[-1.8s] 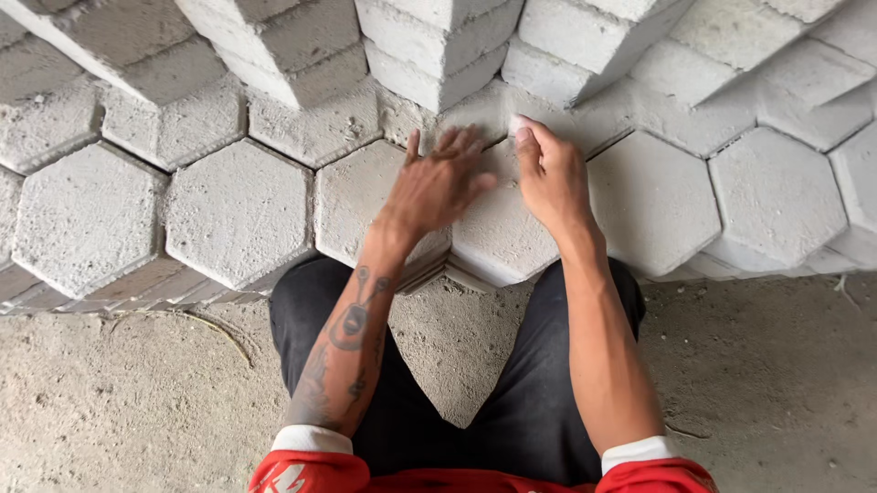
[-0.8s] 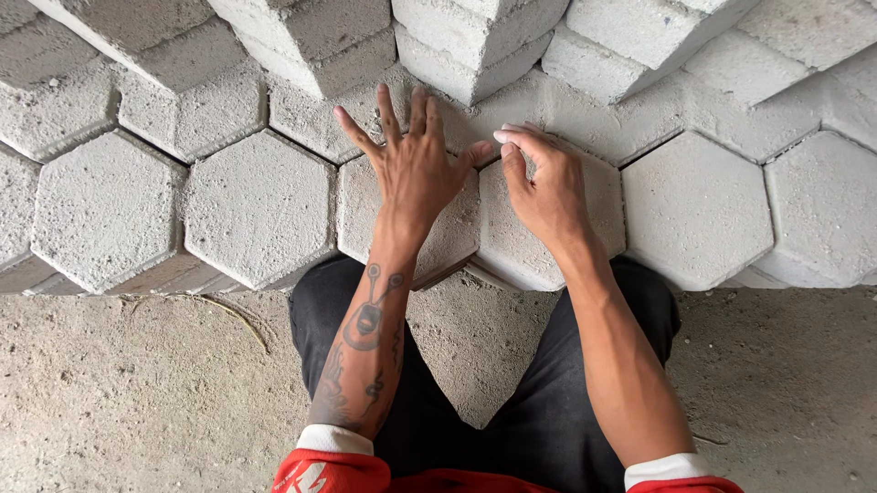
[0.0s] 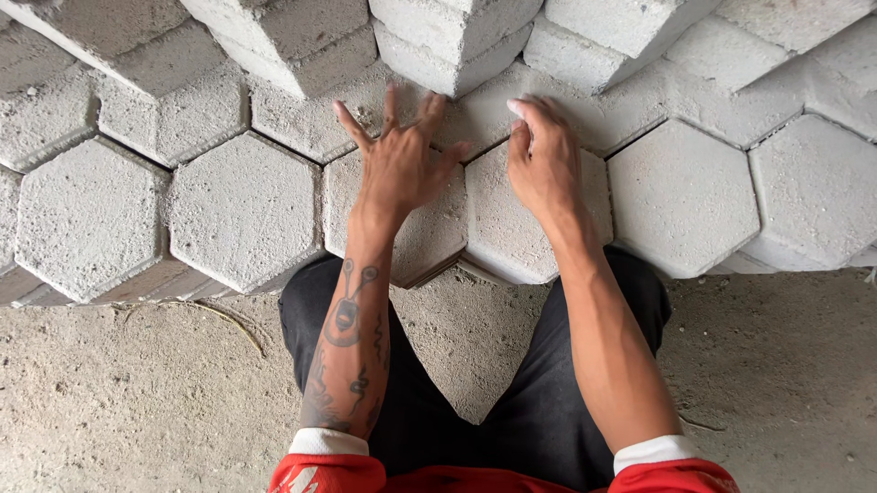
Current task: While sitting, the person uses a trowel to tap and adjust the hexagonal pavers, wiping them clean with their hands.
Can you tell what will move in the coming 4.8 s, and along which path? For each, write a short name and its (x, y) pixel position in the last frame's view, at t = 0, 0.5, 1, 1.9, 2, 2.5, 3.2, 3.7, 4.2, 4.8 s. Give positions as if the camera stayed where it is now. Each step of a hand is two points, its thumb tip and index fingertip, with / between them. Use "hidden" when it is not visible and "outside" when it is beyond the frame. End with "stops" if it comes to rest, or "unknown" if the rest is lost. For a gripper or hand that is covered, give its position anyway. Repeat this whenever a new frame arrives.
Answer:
left hand: (466, 144)/(441, 91) (383, 133)/(394, 100) (405, 117)/(417, 93) (454, 130)/(402, 82) (458, 133)/(407, 90) (389, 161)/(338, 137) (348, 193)/(324, 137) (313, 178)/(307, 133) (246, 166)/(270, 114) (234, 176)/(233, 127)
right hand: (524, 124)/(510, 101) (463, 145)/(454, 111) (496, 144)/(477, 109) (519, 144)/(497, 124) (511, 146)/(495, 122) (455, 170)/(461, 142) (435, 162)/(460, 136) (424, 143)/(457, 127) (308, 131)/(352, 118) (334, 106)/(365, 74)

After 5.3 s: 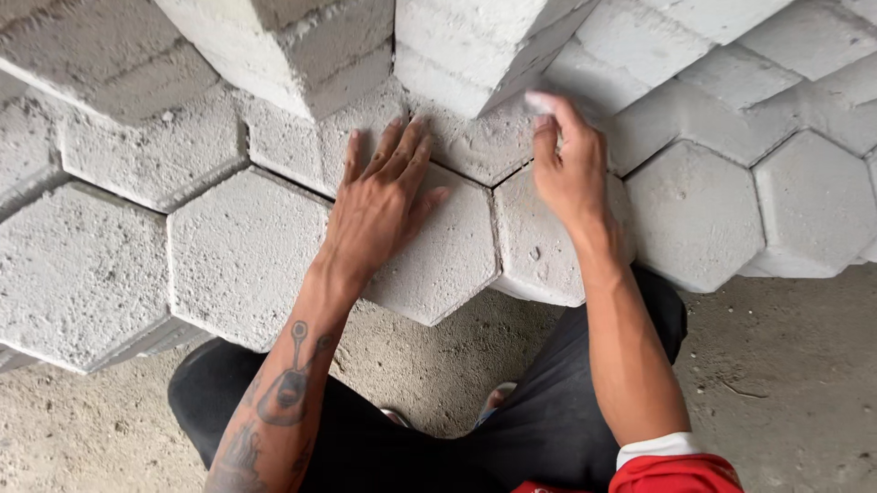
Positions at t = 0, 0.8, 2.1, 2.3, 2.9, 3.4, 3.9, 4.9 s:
left hand: (451, 191)/(433, 135) (425, 190)/(418, 144) (407, 192)/(405, 148) (441, 195)/(440, 155) (466, 157)/(425, 120) (427, 195)/(415, 149) (471, 236)/(472, 192) (429, 228)/(391, 182)
right hand: (540, 118)/(529, 92) (483, 192)/(478, 143) (460, 167)/(484, 124) (502, 156)/(484, 130) (537, 154)/(514, 154) (533, 197)/(514, 163) (534, 239)/(536, 172) (514, 284)/(484, 248)

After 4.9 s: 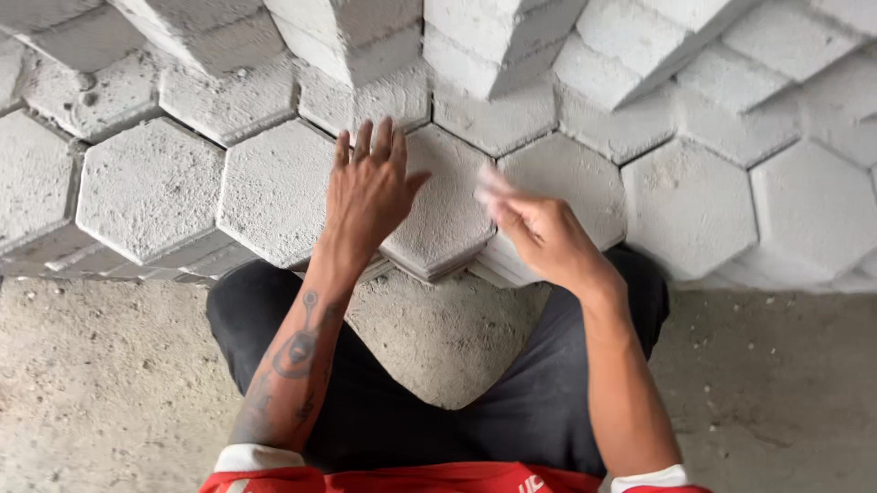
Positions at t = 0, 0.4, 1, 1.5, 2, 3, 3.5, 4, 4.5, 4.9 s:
left hand: (430, 170)/(403, 132) (443, 203)/(430, 169) (386, 186)/(399, 160) (490, 265)/(450, 187) (452, 213)/(415, 156) (390, 161)/(373, 125) (320, 160)/(321, 118) (318, 155)/(321, 117) (283, 144)/(278, 107) (280, 145)/(276, 108)
right hand: (492, 210)/(473, 185) (460, 185)/(463, 151) (459, 262)/(430, 224) (535, 194)/(525, 167) (488, 183)/(490, 145) (441, 185)/(473, 173) (382, 171)/(463, 152) (382, 174)/(457, 154) (309, 100)/(379, 39) (297, 92)/(345, 39)

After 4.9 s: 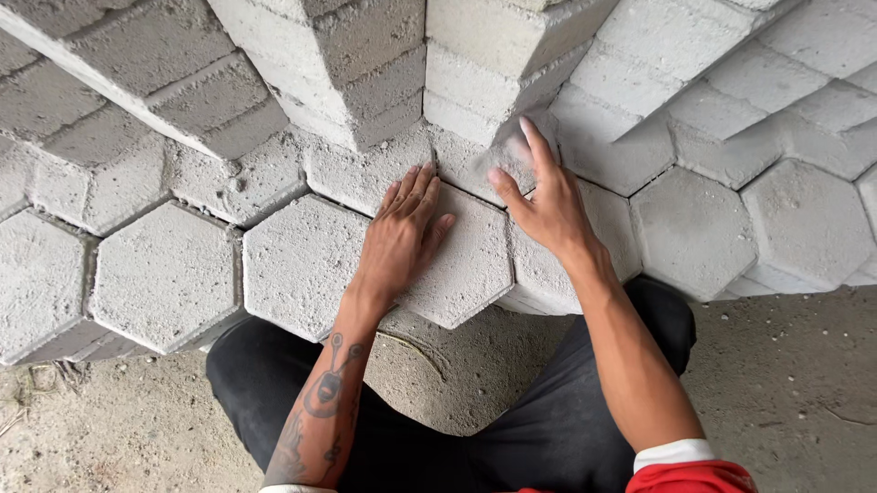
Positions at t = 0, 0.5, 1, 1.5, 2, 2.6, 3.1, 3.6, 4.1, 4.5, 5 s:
left hand: (455, 217)/(440, 180) (424, 211)/(417, 177) (406, 210)/(405, 176) (385, 211)/(389, 176) (391, 217)/(392, 177) (401, 217)/(398, 179) (383, 218)/(394, 184) (371, 212)/(374, 180) (367, 211)/(371, 183) (378, 212)/(383, 183) (361, 207)/(361, 178)
right hand: (490, 172)/(524, 115) (450, 229)/(458, 172) (453, 253)/(440, 210) (428, 306)/(417, 239) (461, 306)/(462, 234) (493, 299)/(512, 255) (449, 335)/(458, 263) (409, 329)/(416, 250) (393, 399)/(374, 318) (416, 318)/(422, 251) (370, 174)/(431, 137)

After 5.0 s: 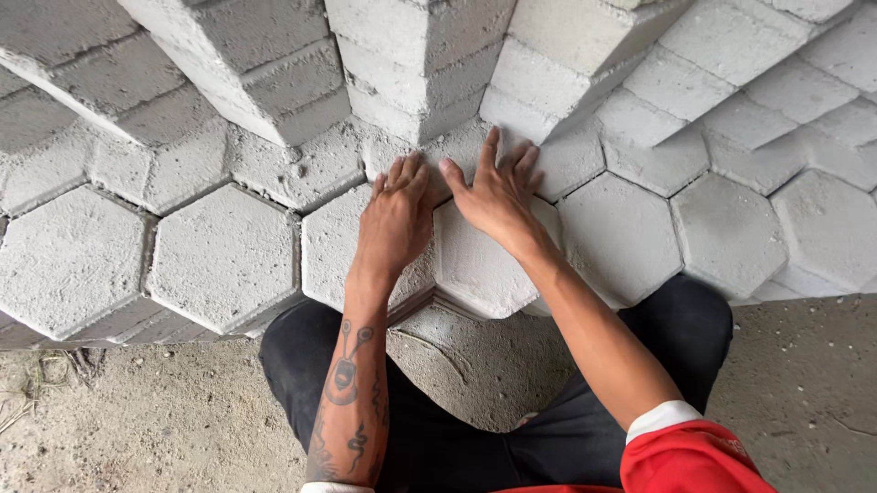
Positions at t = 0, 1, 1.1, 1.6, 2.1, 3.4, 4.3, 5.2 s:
left hand: (432, 192)/(430, 166) (405, 186)/(406, 163) (398, 186)/(404, 163) (390, 181)/(392, 160) (399, 183)/(400, 159) (438, 198)/(440, 176) (507, 228)/(514, 201) (423, 185)/(403, 159)
right hand: (443, 161)/(495, 131) (432, 183)/(447, 127) (437, 178)/(445, 128) (430, 190)/(430, 145) (445, 216)/(421, 189) (489, 335)/(470, 303) (573, 281)/(594, 241) (442, 165)/(454, 138)

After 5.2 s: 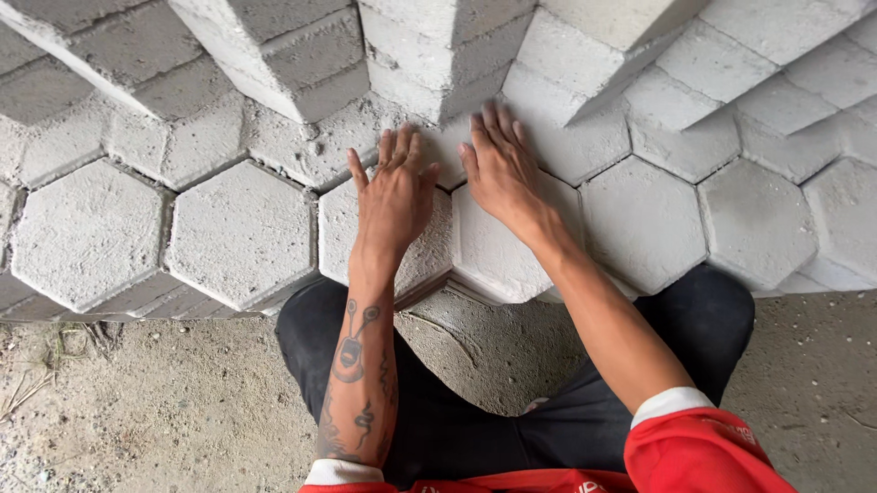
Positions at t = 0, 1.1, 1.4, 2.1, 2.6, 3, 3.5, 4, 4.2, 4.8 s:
left hand: (441, 164)/(420, 137) (458, 165)/(435, 132) (449, 167)/(411, 119) (351, 170)/(349, 134) (351, 185)/(364, 151) (339, 184)/(349, 155) (295, 196)/(305, 161) (290, 184)/(301, 154) (301, 191)/(311, 161) (324, 211)/(339, 179)
right hand: (460, 144)/(473, 116) (489, 189)/(496, 154) (489, 197)/(496, 156) (466, 170)/(489, 141) (459, 173)/(482, 147) (365, 241)/(408, 200) (346, 234)/(356, 188) (330, 255)/(314, 217) (347, 276)/(325, 238) (367, 270)/(407, 222)

